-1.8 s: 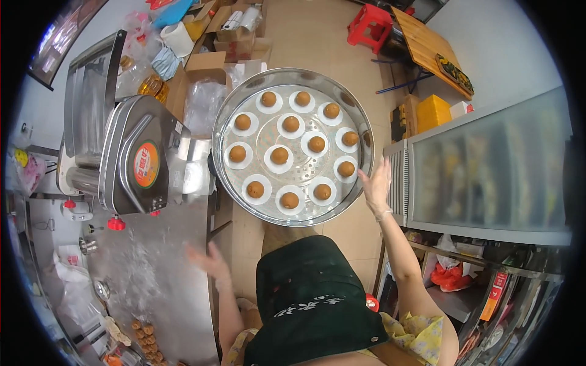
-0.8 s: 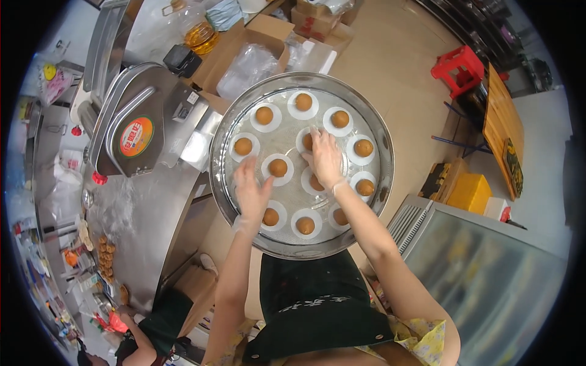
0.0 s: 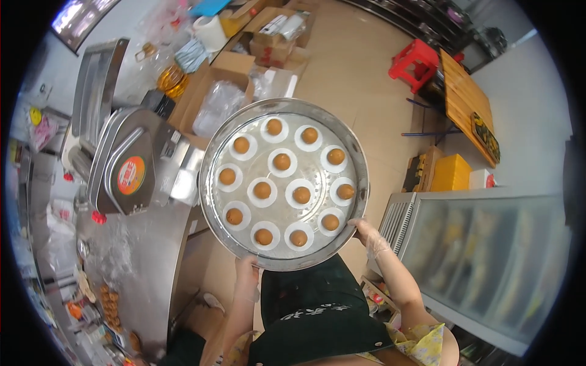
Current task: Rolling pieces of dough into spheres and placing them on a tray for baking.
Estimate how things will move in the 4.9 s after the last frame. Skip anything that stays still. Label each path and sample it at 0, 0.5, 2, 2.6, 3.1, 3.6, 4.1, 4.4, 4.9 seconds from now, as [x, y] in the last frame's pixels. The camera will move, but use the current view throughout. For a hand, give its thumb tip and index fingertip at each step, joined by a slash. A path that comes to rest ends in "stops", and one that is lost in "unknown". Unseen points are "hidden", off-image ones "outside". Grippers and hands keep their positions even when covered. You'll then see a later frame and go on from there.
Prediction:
steel steamer tray of dough balls: [284, 184] [296, 163] [450, 74] [472, 87] stops
brown dough ball on paper liner: [299, 238] [295, 230] [430, 83] [452, 95] [454, 96] hidden hidden hidden hidden
brown dough ball on paper liner: [262, 190] [268, 169] [439, 67] [464, 87] [465, 88] hidden hidden hidden hidden
brown dough ball on paper liner: [301, 195] [301, 180] [445, 85] [466, 100] [467, 100] hidden hidden hidden hidden
brown dough ball on paper liner: [282, 162] [293, 138] [452, 75] [473, 96] [474, 96] hidden hidden hidden hidden
left hand: [255, 258]/[250, 245] [228, 257]/[224, 249] [415, 60]/[414, 60] [459, 66]/[453, 69] [362, 52]/[354, 53] [367, 149]/[363, 153] [395, 208]/[390, 214] [397, 234]/[391, 236] [354, 284]/[353, 281]
right hand: [348, 220]/[349, 213] [356, 216]/[350, 209] [451, 106]/[448, 105] [462, 124]/[459, 126] [442, 104]/[437, 107] [425, 89]/[421, 93] [397, 108]/[393, 111] [364, 139]/[356, 137] [278, 186]/[274, 183]

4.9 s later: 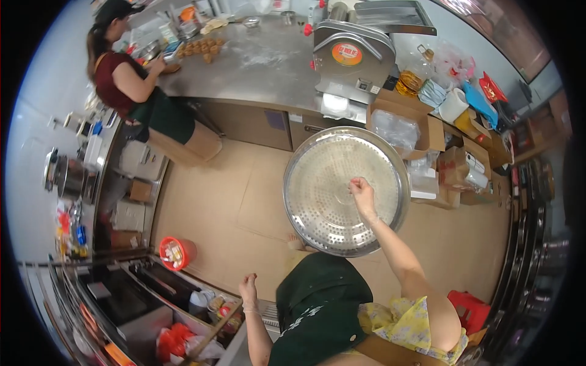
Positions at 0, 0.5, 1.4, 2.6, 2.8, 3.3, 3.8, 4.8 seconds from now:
stack of round white paper liners: hidden hidden [342, 117] [344, 163] [348, 176] [335, 169] [352, 170] [348, 177]
round white paper liner: hidden hidden hidden hidden hidden [370, 167] [386, 182] [386, 182]
left hand: [253, 276]/[255, 275] [298, 138]/[294, 133] [334, 116]/[334, 114] [338, 154]/[340, 156] [341, 171]/[342, 172] [331, 165]/[329, 165] [347, 165]/[345, 165] [345, 172]/[342, 172]
right hand: [352, 185]/[352, 182] [347, 136]/[349, 133] [340, 123]/[342, 126] [351, 169]/[353, 171] [357, 182]/[359, 185] [373, 171]/[375, 175] [362, 181]/[362, 183] [387, 219]/[390, 223]

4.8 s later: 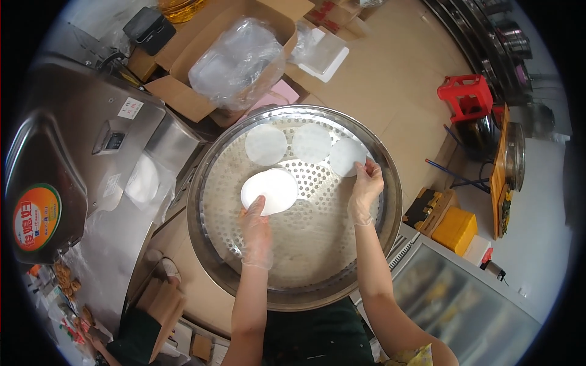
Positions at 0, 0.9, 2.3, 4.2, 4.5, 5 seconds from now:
stack of round white paper liners: [269, 191] [307, 198] [292, 215] [300, 236] [292, 239] [262, 237]
round white paper liner: hidden hidden [331, 225] [357, 230] stops
round white paper liner: hidden hidden hidden hidden [308, 246] [302, 272]
left hand: [261, 197]/[257, 193] [296, 201]/[291, 195] [289, 217]/[283, 212] [291, 237]/[286, 230] [287, 240]/[283, 232] [255, 240]/[252, 234]
right hand: [357, 164]/[364, 160] [329, 206]/[330, 206] [347, 224]/[350, 222] [341, 244]/[348, 242] [322, 243]/[324, 243] [313, 266]/[316, 262]

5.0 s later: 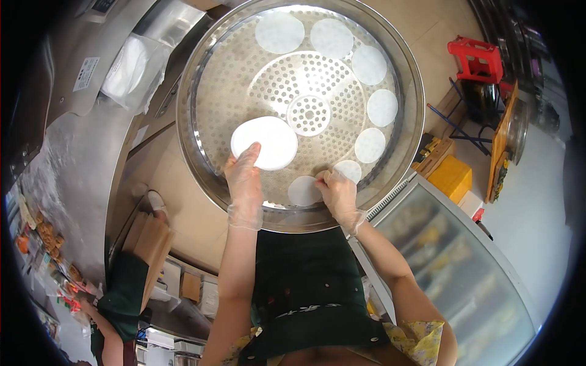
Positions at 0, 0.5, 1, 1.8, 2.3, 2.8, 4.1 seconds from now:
stack of round white paper liners: [264, 143] [275, 156] [226, 150] [182, 165] [187, 167] [173, 164] [252, 126]
round white paper liner: hidden [297, 163] [268, 182] stops
round white paper liner: hidden hidden hidden [244, 148] [236, 151] [226, 155] [226, 155]
round white paper liner: hidden hidden hidden hidden [202, 165] [223, 111] [219, 109]
left hand: [256, 145]/[252, 140] [269, 156]/[263, 150] [221, 154]/[213, 147] [177, 172]/[171, 163] [179, 174]/[175, 164] [165, 171]/[160, 162] [244, 129]/[240, 123]
right hand: [318, 183]/[321, 179] [309, 156]/[312, 157] [282, 175]/[285, 171] [259, 139]/[261, 137] [223, 159]/[227, 148] [244, 104]/[249, 104] [285, 112]/[287, 113]

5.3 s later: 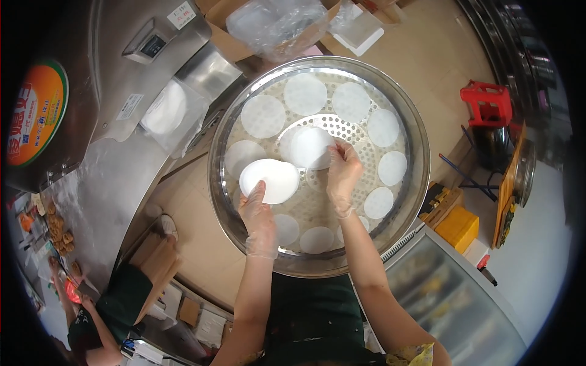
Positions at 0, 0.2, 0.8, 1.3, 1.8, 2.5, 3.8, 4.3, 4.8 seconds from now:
stack of round white paper liners: [269, 181] [268, 181] [252, 183] [263, 188] [285, 192] [272, 190] [235, 78] hidden hidden
round white paper liner: [312, 148] [343, 148] [346, 146] [346, 146] [346, 146] [346, 146] hidden hidden hidden
round white paper liner: hidden hidden [342, 176] [303, 193] [305, 193] [308, 193] hidden hidden hidden
round white paper liner: hidden hidden hidden hidden [302, 196] [347, 190] hidden hidden hidden
left hand: [261, 182]/[255, 177] [261, 183]/[253, 176] [244, 186]/[239, 176] [252, 191]/[248, 181] [276, 193]/[275, 187] [267, 193]/[262, 184] [167, 292]/[170, 285] [128, 261]/[129, 255] [75, 233]/[72, 234]
right hand: [333, 149]/[337, 143] [360, 151]/[364, 146] [359, 177]/[362, 172] [317, 190]/[322, 184] [312, 195]/[314, 193] [362, 194]/[368, 188] [264, 58]/[268, 51] [115, 169]/[107, 158] [98, 171]/[88, 162]

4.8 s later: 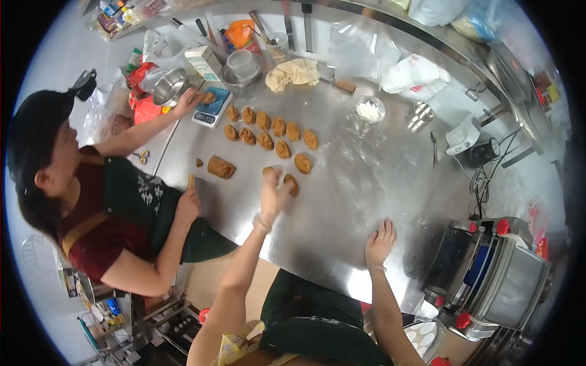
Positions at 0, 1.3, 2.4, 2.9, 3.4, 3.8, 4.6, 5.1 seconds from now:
piece of brown dough: hidden [290, 122] [363, 261] [359, 260] [360, 259] [364, 260] [366, 260] [361, 259]
left hand: [290, 185]/[280, 172] [296, 135]/[293, 118] [349, 254]/[356, 242] [345, 255]/[350, 246] [357, 259]/[357, 253] [356, 270]/[361, 265] [354, 268]/[365, 261] [361, 274]/[360, 263]
right hand: [376, 233]/[383, 222] [379, 241]/[384, 227] [374, 253]/[381, 248] [369, 243]/[374, 241] [374, 231]/[375, 236] [371, 240]/[375, 240] [378, 249]/[383, 246] [372, 250]/[372, 251]

